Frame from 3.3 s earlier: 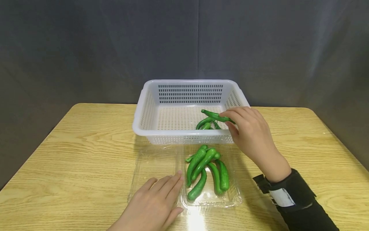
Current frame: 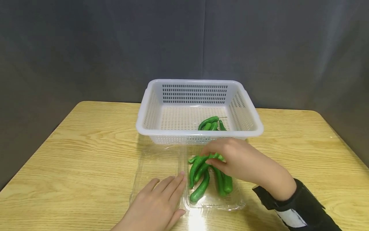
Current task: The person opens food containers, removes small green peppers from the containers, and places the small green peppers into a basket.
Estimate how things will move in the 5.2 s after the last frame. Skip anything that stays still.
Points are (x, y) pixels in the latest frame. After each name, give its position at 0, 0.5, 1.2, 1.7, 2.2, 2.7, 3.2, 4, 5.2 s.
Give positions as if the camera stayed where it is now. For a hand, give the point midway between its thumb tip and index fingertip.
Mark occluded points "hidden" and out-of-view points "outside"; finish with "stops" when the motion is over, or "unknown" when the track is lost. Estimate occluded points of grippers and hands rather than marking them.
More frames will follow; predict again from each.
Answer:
small green pepper: (228, 182) (228, 182) (228, 181) (227, 182) (226, 183) (220, 173) (216, 171) (213, 164) (224, 141)
right hand: (205, 159) (209, 173) (220, 183) (223, 184) (221, 186) (213, 176) (209, 174) (206, 164) (215, 148)

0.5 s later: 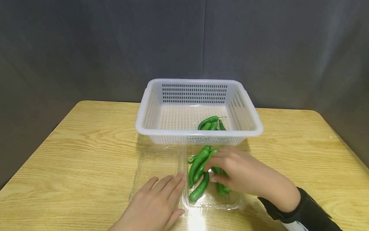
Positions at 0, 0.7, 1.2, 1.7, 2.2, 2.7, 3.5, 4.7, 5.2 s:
small green pepper: (227, 189) (227, 182) (227, 182) (225, 183) (220, 173) (216, 171) (213, 164) (224, 141) (232, 130)
right hand: (209, 173) (220, 183) (222, 184) (220, 186) (213, 176) (209, 173) (206, 164) (215, 148) (226, 131)

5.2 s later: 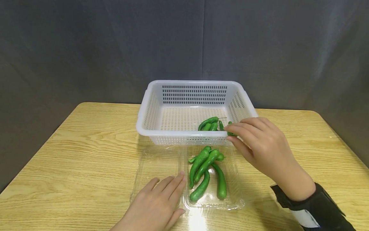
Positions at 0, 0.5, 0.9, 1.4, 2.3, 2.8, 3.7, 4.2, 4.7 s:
right hand: (225, 131) (228, 127) (229, 126) (233, 126) (234, 125) (229, 130) (214, 154) (214, 169) (216, 179)

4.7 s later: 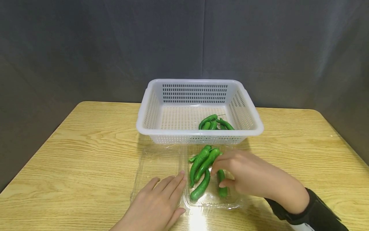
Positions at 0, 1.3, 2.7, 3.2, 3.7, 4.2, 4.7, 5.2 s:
small green pepper: (221, 178) (222, 185) (212, 179) (208, 177) (208, 170) (208, 161) (211, 151) (213, 144)
right hand: (217, 179) (220, 186) (208, 179) (204, 175) (203, 169) (203, 158) (206, 147) (210, 140)

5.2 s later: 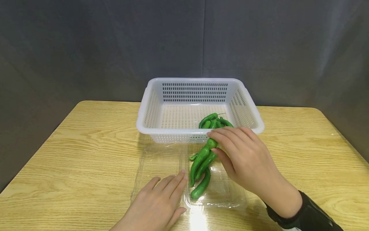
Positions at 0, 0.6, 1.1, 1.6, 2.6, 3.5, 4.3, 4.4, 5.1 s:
small green pepper: (214, 143) (224, 130) (229, 126) (232, 125) (235, 124) (220, 124) stops
right hand: (210, 139) (220, 129) (225, 126) (228, 124) (231, 123) (223, 128) (211, 140) (211, 141) (205, 158)

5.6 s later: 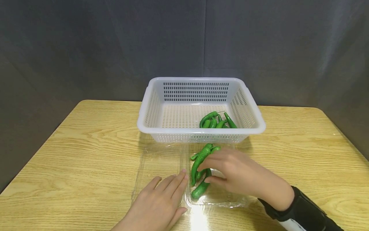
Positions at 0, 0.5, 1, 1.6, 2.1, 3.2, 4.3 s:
small green pepper: (204, 186) (203, 186) (205, 188) (206, 188) (206, 186) (205, 180) (205, 157)
right hand: (202, 173) (202, 183) (202, 187) (203, 187) (204, 185) (203, 178) (206, 152)

